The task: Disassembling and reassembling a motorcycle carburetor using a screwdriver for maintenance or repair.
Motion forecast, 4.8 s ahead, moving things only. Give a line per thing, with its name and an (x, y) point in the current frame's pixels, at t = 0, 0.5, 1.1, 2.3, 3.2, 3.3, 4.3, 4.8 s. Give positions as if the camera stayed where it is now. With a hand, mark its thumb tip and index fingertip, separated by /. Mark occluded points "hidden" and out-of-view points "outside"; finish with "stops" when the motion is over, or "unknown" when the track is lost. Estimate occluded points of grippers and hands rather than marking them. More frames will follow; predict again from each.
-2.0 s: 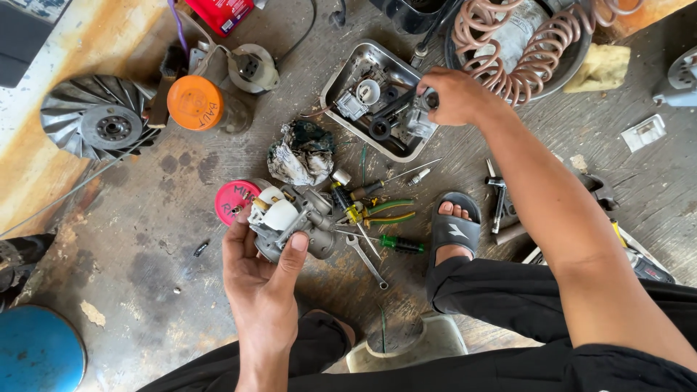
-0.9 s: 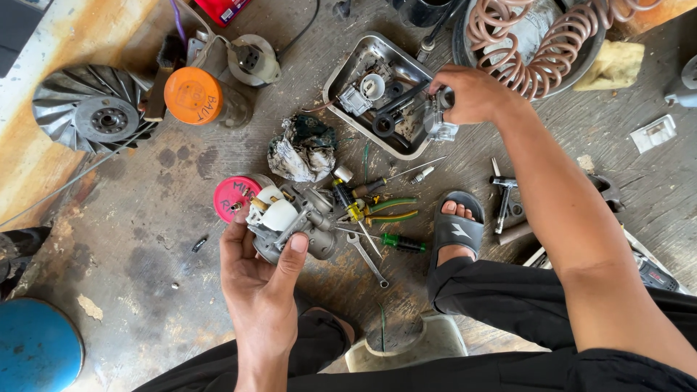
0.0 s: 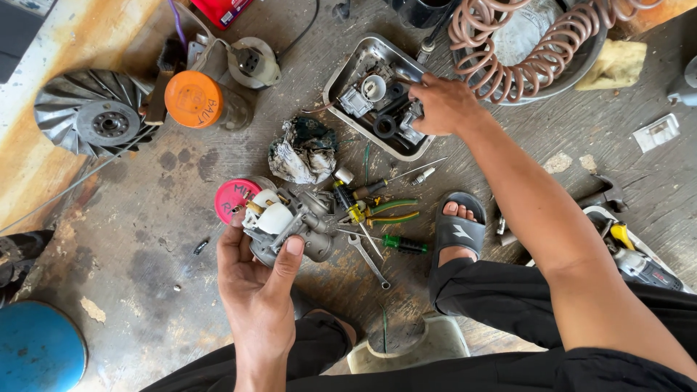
grey metal carburetor body: (289, 231) (285, 232) (276, 239) (261, 245) (317, 272) (320, 273) (366, 306) (356, 317)
white plastic carburetor float: (270, 212) (267, 213) (256, 221) (236, 230) (295, 248) (305, 249) (374, 285) (365, 294)
silver carburetor part with round opening: (363, 96) (363, 96) (360, 75) (349, 84) stops
left hand: (294, 248)/(252, 216) (293, 249)/(249, 217) (281, 254)/(237, 222) (263, 263)/(220, 229) (323, 300)/(271, 234) (332, 304)/(277, 235) outside/(344, 335) (391, 342)/(320, 289)
right hand: (416, 122)/(414, 92) (395, 137)/(388, 113) (399, 92)/(397, 88) (411, 168)/(412, 169) (474, 319)/(480, 281) (476, 320)/(519, 303) (438, 337)/(496, 343) (429, 342)/(490, 352)

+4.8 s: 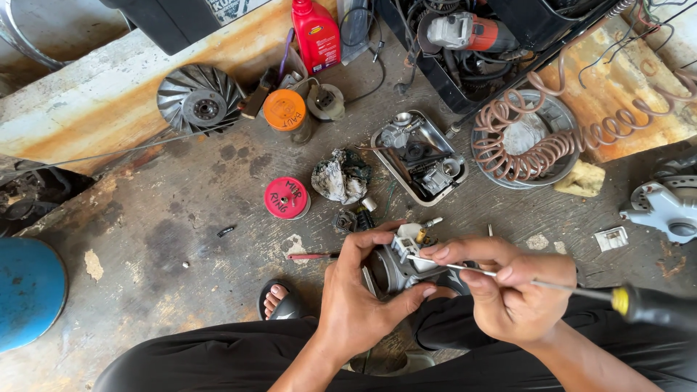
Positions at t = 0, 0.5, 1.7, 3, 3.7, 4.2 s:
grey metal carburetor body: (407, 267) (411, 277) (406, 291) (396, 273) stops
white plastic carburetor float: (418, 249) (429, 279) (412, 291) (419, 268) (419, 264) (415, 269)
long screwdriver with black and yellow handle: (599, 295) (640, 201) (538, 196) (645, 233) (601, 245) (606, 250)
left hand: (429, 292)/(386, 239) (408, 310)/(404, 248) (384, 285)/(409, 249) (401, 273)/(397, 240) (406, 280)/(393, 240) (396, 276)/(390, 237)
right hand: (472, 275)/(519, 273) (504, 229)/(483, 225) (432, 273)/(430, 273) (522, 244)/(519, 234) (469, 262)/(506, 245) (461, 261)/(503, 241)

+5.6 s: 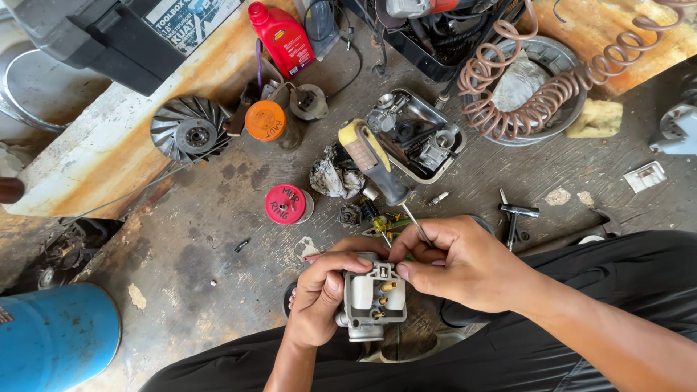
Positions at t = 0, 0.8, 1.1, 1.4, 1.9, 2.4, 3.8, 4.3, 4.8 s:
grey metal carburetor body: (372, 302) (377, 306) (362, 302) (374, 287) (370, 267) (370, 265) (391, 313) (394, 314) (386, 304)
white plastic carburetor float: (378, 290) (384, 297) (365, 291) (389, 284) (393, 258) (393, 255) (420, 322) (422, 324) (405, 313)
long screwdriver with black and yellow handle: (390, 187) (383, 192) (403, 178) (488, 125) (577, 220) (570, 248) (404, 234) (392, 242) (397, 205)
left hand: (340, 278)/(371, 269) (345, 285)/(374, 278) (324, 272)/(351, 268) (361, 287)/(365, 247) (387, 282)/(355, 231) (392, 280)/(355, 235) (402, 343)/(398, 295) (403, 344)/(403, 296) (375, 320)/(389, 267)
right hand: (406, 275)/(398, 272) (415, 279)/(408, 273) (418, 272)/(408, 262) (476, 197)/(443, 215) (436, 254)/(482, 226) (428, 254)/(471, 236) (436, 294)/(424, 290) (439, 295)/(419, 288) (422, 284)/(418, 280)

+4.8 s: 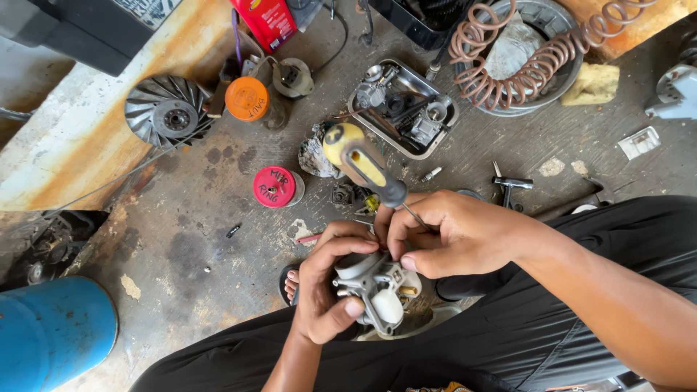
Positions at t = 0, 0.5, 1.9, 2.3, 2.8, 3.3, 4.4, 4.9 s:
grey metal carburetor body: (375, 290) (345, 289) (214, 275) (239, 263) (294, 252) (306, 251) (227, 256) (204, 257)
white plastic carburetor float: (394, 297) (341, 286) (181, 274) (205, 265) (277, 252) (303, 247) (284, 221) (281, 189)
long screwdriver with black and yellow handle: (383, 185) (327, 177) (289, 160) (289, 124) (327, 158) (360, 185) (329, 150) (275, 157)
left hand: (363, 307)/(377, 250) (302, 286)/(337, 245) (155, 293)/(180, 239) (189, 286)/(216, 226) (296, 273)/(279, 226) (334, 279)/(295, 236) (185, 266)/(201, 226) (147, 278)/(169, 238)
right hand: (412, 267)/(408, 262) (367, 259)/(366, 257) (303, 178)/(306, 176) (311, 150)/(313, 162) (341, 277)/(361, 226) (355, 268)/(332, 213) (342, 228)/(334, 192) (302, 195)/(308, 178)

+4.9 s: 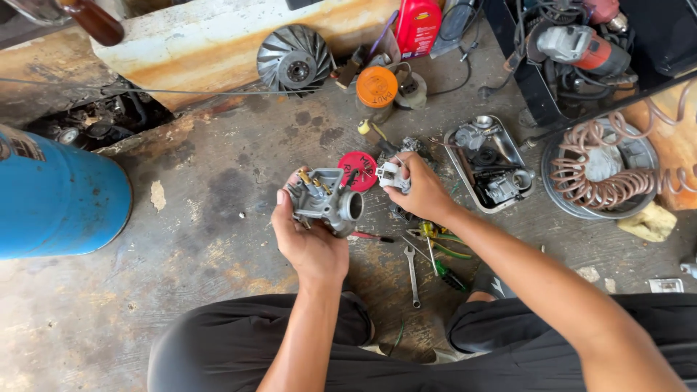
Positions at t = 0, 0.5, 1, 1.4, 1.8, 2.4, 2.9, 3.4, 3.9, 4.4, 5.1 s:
grey metal carburetor body: (325, 201) (305, 203) (338, 232) (359, 262) (368, 269) (378, 256) (383, 217) (433, 243) (463, 253) (465, 257) (461, 259)
white plastic carburetor float: (393, 176) (359, 163) (358, 168) stops
long screwdriver with black and yellow handle: (387, 147) (358, 130) (355, 137) (358, 136) (391, 126) hidden hidden (691, 178) outside (688, 344) (654, 349)
left hand: (275, 194)/(298, 170) (251, 202)/(276, 172) (283, 224)/(320, 190) (311, 243)/(363, 216) (322, 243)/(374, 219) (333, 232)/(380, 213) (380, 238)/(355, 188) (462, 282)/(412, 211) (490, 301)/(445, 219) (490, 303)/(449, 226) (490, 299)/(449, 233)
right hand: (389, 191)/(407, 179) (357, 176)/(371, 158) (352, 182)/(370, 166) (354, 183)/(373, 166) (386, 159)/(391, 161) (380, 234)/(380, 247) (382, 258)/(391, 265) (587, 190)/(608, 189) (548, 255)/(615, 255) (541, 268)/(599, 279) (510, 266)/(562, 288)

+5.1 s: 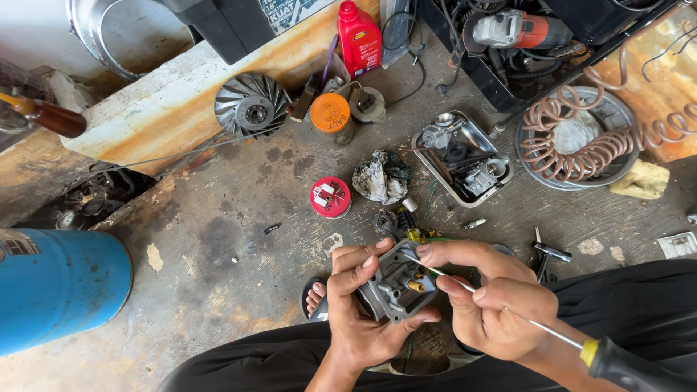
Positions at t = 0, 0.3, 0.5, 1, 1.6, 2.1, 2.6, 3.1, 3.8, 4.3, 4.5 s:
grey metal carburetor body: (397, 282) (396, 281) (396, 280) (394, 278) (388, 276) (391, 279) (392, 281) (390, 277) (386, 269) (393, 275) (391, 276)
long screwdriver with black and yellow handle: (577, 344) (573, 350) (566, 349) (553, 357) (609, 304) (577, 301) (579, 304) (622, 265) (608, 229) (586, 225) (576, 235)
left hand: (435, 315)/(377, 261) (434, 309)/(375, 260) (433, 306)/(376, 260) (430, 304)/(373, 262) (428, 309)/(363, 255) (429, 309)/(366, 259) (430, 310)/(367, 261) (425, 313)/(364, 250) (412, 307)/(363, 235) (411, 305)/(379, 237) (409, 300)/(379, 237)
right hand: (442, 281)/(489, 295) (449, 282)/(491, 291) (440, 283)/(482, 292) (431, 282)/(477, 296) (468, 265)/(515, 262) (444, 266)/(488, 264) (444, 266)/(487, 268) (494, 243)/(543, 228) (489, 237)/(528, 223) (474, 249)/(503, 229) (464, 255)/(491, 232)

